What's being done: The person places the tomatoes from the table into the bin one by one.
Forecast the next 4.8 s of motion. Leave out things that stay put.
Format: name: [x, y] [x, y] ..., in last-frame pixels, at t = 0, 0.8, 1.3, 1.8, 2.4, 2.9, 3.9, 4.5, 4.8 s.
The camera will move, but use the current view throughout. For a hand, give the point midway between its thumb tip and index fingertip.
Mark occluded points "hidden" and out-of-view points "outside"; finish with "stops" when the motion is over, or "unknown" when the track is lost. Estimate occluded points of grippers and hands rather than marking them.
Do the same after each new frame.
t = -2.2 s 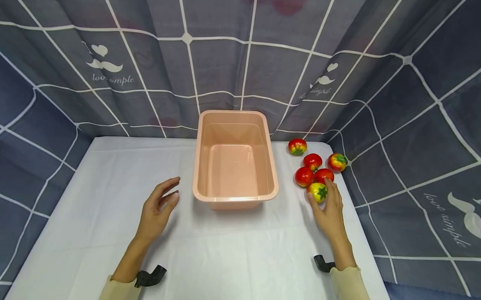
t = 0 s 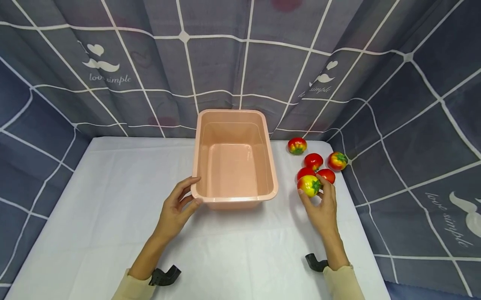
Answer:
red and yellow tomato: [309, 186] [291, 176] [275, 176] [262, 179] [226, 175] stops
right hand: [309, 185] [291, 174] [276, 174] [262, 178] [264, 178] [274, 177] [306, 176] stops

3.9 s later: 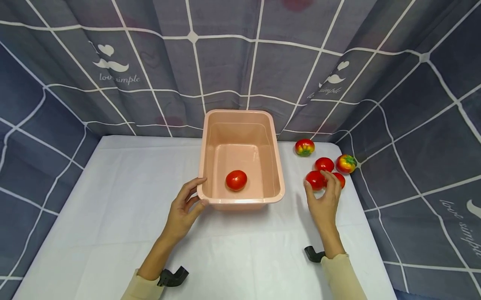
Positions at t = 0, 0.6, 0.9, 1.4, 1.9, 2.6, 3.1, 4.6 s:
red and yellow tomato: [316, 180] [316, 180] [314, 181] [314, 181] [314, 181] [315, 181] [315, 179] [272, 179]
right hand: [314, 178] [315, 178] [312, 178] [312, 179] [313, 179] [314, 180] [313, 178] [270, 179]

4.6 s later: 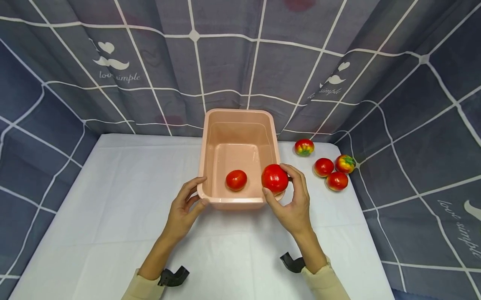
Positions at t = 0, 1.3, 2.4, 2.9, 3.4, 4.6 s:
red and yellow tomato: [274, 178] [249, 192] stops
right hand: [271, 178] [293, 175] [334, 175] [338, 175] [336, 177] [341, 178]

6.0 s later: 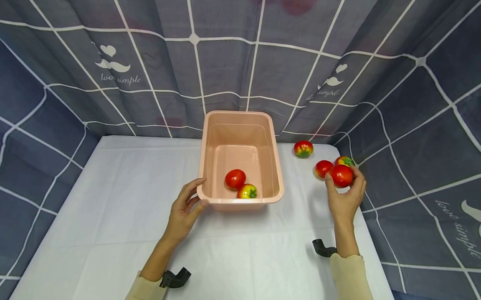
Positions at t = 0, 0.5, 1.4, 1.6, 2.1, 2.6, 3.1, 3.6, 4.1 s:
red and yellow tomato: [340, 176] [328, 173] [288, 174] [281, 173] [274, 172] [222, 164] stops
right hand: [340, 172] [328, 169] [284, 172] [278, 171] [270, 171] [282, 173] [294, 172] [316, 170] [329, 173]

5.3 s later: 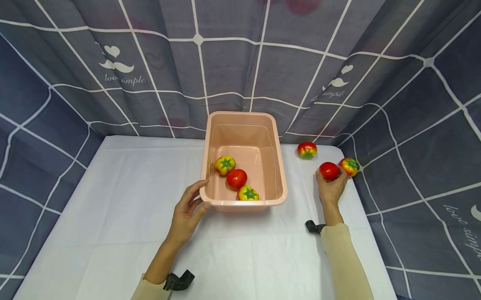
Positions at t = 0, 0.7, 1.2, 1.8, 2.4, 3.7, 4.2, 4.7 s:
red and yellow tomato: [329, 171] [331, 172] [328, 177] [323, 185] [321, 186] [280, 175] [246, 164] [246, 164]
right hand: [330, 170] [332, 171] [329, 175] [323, 184] [320, 186] [276, 175] [280, 175] [283, 176]

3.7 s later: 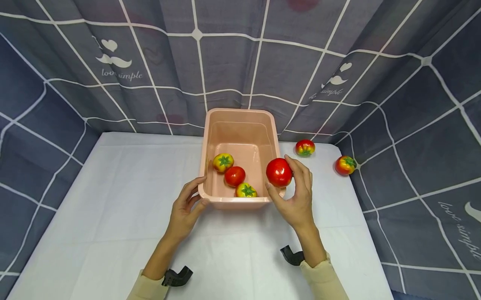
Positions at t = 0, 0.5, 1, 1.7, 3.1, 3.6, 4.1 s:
red and yellow tomato: [279, 172] [245, 161] stops
right hand: [275, 172] [278, 172] [282, 173] [300, 165] [308, 145] stops

